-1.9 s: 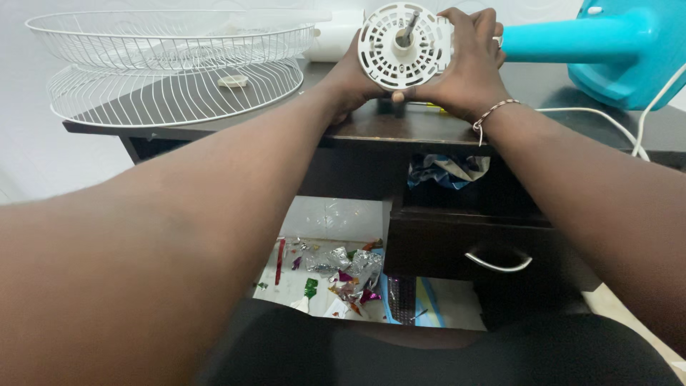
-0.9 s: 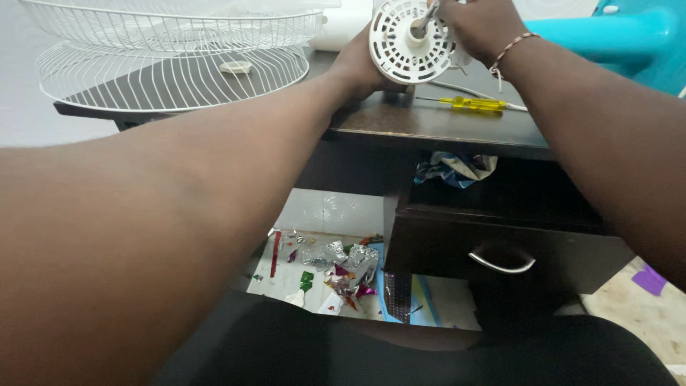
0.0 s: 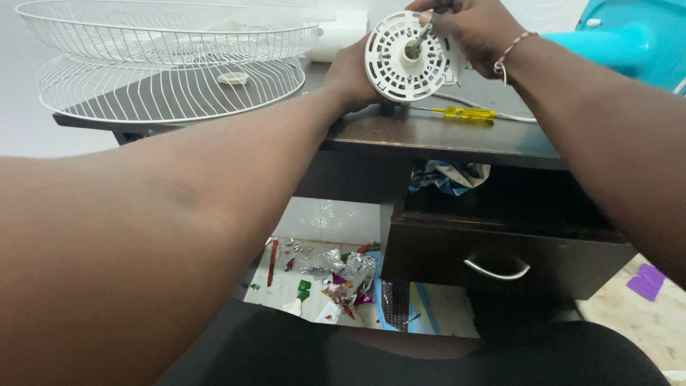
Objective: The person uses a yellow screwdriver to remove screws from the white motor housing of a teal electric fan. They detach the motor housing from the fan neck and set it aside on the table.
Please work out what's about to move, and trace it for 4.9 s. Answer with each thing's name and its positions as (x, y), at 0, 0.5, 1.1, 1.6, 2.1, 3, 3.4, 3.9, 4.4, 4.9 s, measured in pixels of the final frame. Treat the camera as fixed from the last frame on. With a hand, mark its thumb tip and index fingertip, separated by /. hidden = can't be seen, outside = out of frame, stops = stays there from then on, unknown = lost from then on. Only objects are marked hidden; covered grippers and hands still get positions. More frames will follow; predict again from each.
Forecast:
right hand: (422, 25)/(415, 16) (487, 1)/(478, 19) (511, 9)/(491, 23) (412, 113)/(467, 19) (415, 108)/(444, 31) (492, 27)/(497, 21) (475, 23)/(487, 7) (446, 30)/(450, 29) (434, 46)/(445, 42) (437, 45)/(447, 36)

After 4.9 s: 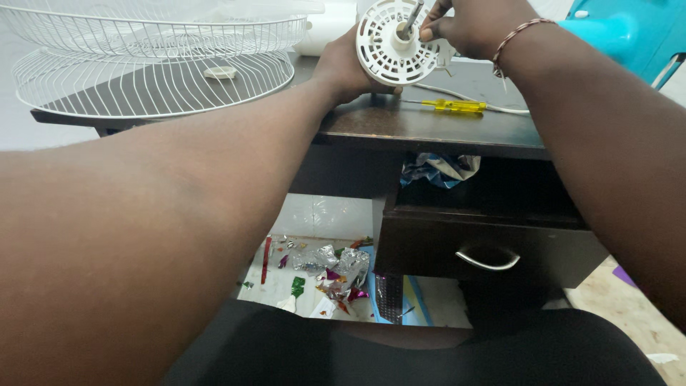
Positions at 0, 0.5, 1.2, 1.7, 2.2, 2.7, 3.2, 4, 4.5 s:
yellow screwdriver: (449, 105) (449, 105) (449, 105) (441, 105) (454, 93) (488, 68) (515, 11) (469, 8) (447, 1)
right hand: (427, 39)/(438, 30) (420, 40)/(429, 34) (422, 42)/(430, 32) (449, 110)/(451, 96) (453, 96)/(465, 90) (498, 68)/(503, 52) (515, 7)/(521, 2) (459, 9)/outside outside

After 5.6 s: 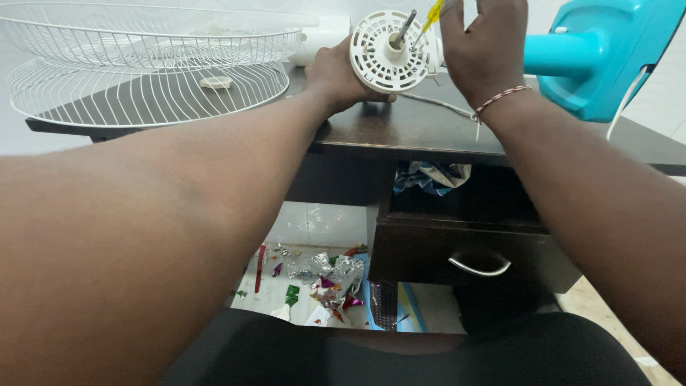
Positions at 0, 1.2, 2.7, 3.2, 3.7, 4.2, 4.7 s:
right hand: outside/(443, 1) (435, 5)/outside (429, 3)/outside outside (427, 12)/outside outside (435, 11)/outside

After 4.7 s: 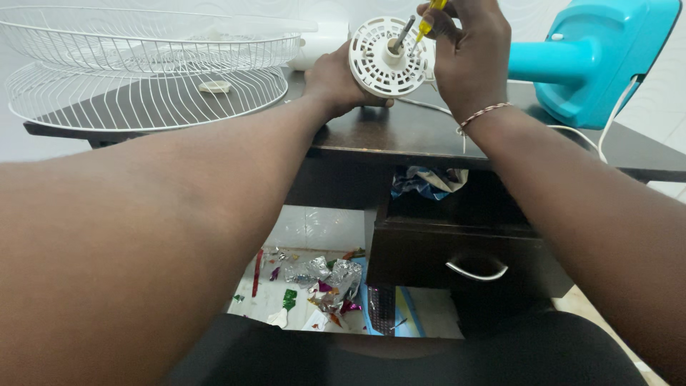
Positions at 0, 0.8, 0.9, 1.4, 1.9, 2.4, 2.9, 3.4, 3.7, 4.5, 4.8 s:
teal fan with white motor head: (391, 57) (393, 58) (393, 58) (393, 59) (395, 62) (399, 71) (398, 77) (399, 84) stops
yellow screwdriver: (430, 18) (501, 28) (519, 26) (478, 71) (454, 107) (444, 124) stops
left hand: (394, 108)/(368, 51) (393, 106)/(370, 48) (394, 106)/(370, 50) (394, 105)/(370, 49) (396, 106)/(373, 48) (393, 104)/(379, 51) (393, 118)/(381, 57) (370, 125)/(372, 55) (343, 99)/(357, 54) (354, 77)/(359, 60) (337, 73)/(344, 65)
right hand: (434, 17)/outside (502, 21)/outside (507, 27)/(519, 8) (468, 77)/(467, 69) (448, 117)/(435, 107) (445, 101)/(453, 95) (441, 101)/(449, 99) (443, 95)/(449, 96) (442, 92)/(448, 93) stops

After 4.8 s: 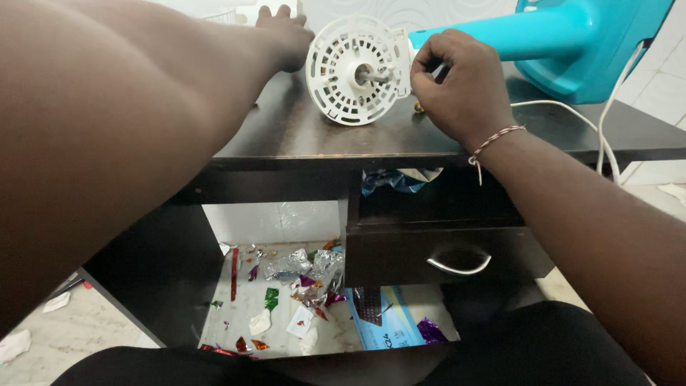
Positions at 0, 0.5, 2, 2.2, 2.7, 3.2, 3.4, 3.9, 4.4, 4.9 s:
white cylindrical motor cover: (272, 13) (277, 22) (305, 44) (311, 44) (325, 41) (326, 36) (319, 37) (322, 36) (317, 31) (320, 37)
left hand: (296, 54)/(305, 44) (286, 58)/(281, 40) (290, 54)/(278, 22) (296, 56)/(285, 23) (314, 48)/(310, 22) (317, 39)/(308, 30) (322, 29)/(308, 12) (346, 55)/(322, 11) (341, 53)/(311, 5) (344, 62)/(307, 3)
right hand: (416, 66)/(424, 73) (417, 69)/(424, 74) (373, 57)/(372, 96) (368, 70)/(368, 88) (360, 77)/(358, 95) (363, 76)/(361, 96) (362, 73)/(358, 95) (361, 71)/(357, 87) (352, 84)/(353, 100) (356, 77)/(353, 96)

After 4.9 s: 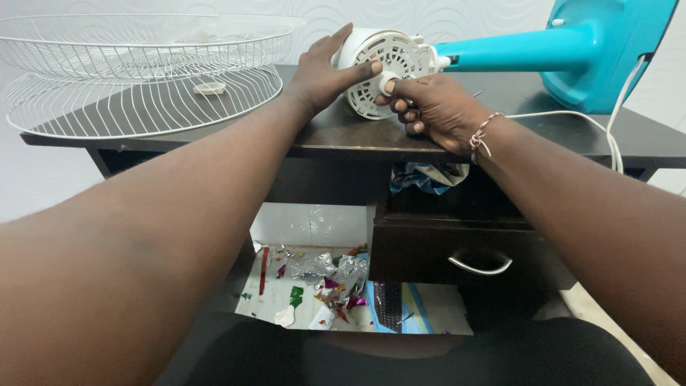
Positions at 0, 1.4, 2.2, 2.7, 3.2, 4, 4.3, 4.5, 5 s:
white cylindrical motor cover: (362, 50) (360, 53) (358, 59) (352, 62) (347, 61) (345, 61) (344, 62) (344, 69) (350, 64)
left hand: (377, 73)/(348, 24) (380, 72)/(354, 25) (367, 31)/(363, 32) (368, 30)/(373, 34) (362, 30)/(367, 34) (370, 35)/(372, 34) (374, 38)/(375, 33) (376, 42)/(376, 30) (372, 66)/(373, 33)
right hand: (388, 85)/(385, 101) (392, 80)/(387, 100) (387, 75)/(387, 99) (385, 85)/(389, 98) (384, 89)/(386, 102) (383, 76)/(385, 87) (382, 69)/(386, 88) (395, 58)/(388, 85) (390, 67)/(388, 84)

